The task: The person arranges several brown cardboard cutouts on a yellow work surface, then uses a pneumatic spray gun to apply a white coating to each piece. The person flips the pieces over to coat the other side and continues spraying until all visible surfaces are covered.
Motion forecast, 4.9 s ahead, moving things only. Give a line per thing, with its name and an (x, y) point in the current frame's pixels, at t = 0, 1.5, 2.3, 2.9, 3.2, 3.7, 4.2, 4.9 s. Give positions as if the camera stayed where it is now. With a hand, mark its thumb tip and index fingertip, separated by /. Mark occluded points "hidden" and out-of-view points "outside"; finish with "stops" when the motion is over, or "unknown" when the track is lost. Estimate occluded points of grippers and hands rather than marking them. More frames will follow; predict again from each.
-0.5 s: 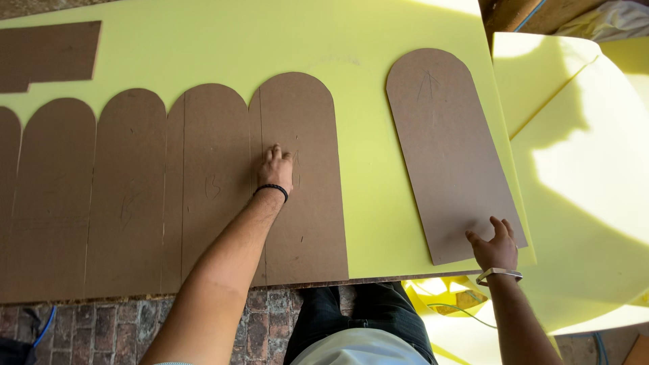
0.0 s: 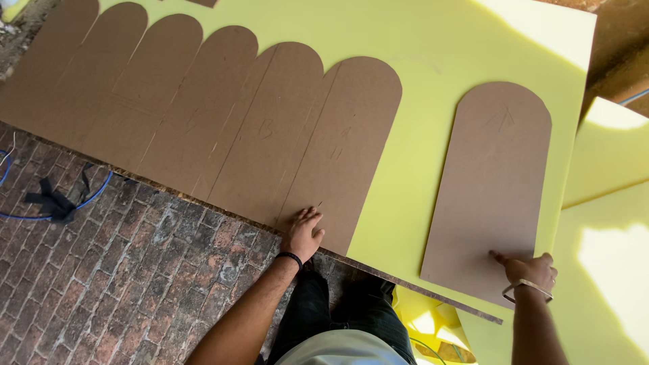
arched brown cardboard panel: (489, 193) (246, 116) stops
metal pneumatic spray gun: hidden outside outside (1, 19) (13, 21) outside outside outside
blue air hose: (89, 200) (89, 200) (89, 200) (89, 200) (89, 200) (20, 121) (148, 133) (142, 120)
left hand: (322, 231)/(321, 215) (144, 189)/(150, 186) (13, 75)/(4, 70) (15, 50)/(1, 48) (28, 58)/(24, 62) (36, 40)/(32, 25) (82, 96)/(80, 98) (80, 84)/(79, 89)
right hand: (493, 256)/(547, 263) (190, 167)/(193, 171) (68, 104)/(86, 87) (75, 127)/(107, 113) (75, 124)/(109, 115) (34, 21)/(56, 9) outside outside

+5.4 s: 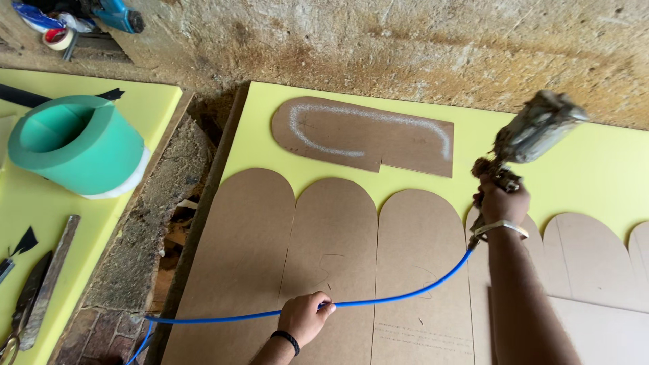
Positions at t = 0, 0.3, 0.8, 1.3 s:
metal pneumatic spray gun: (509, 155) (455, 146) (384, 127) (436, 139)
blue air hose: (335, 304) (319, 305) (300, 299) (309, 300)
left hand: (333, 306)/(327, 308) (314, 306)/(311, 305) (294, 301)/(293, 299) (305, 299)/(302, 299)
right hand: (484, 175)/(490, 177) (434, 168)/(438, 169) (372, 155)/(374, 155) (420, 163)/(427, 165)

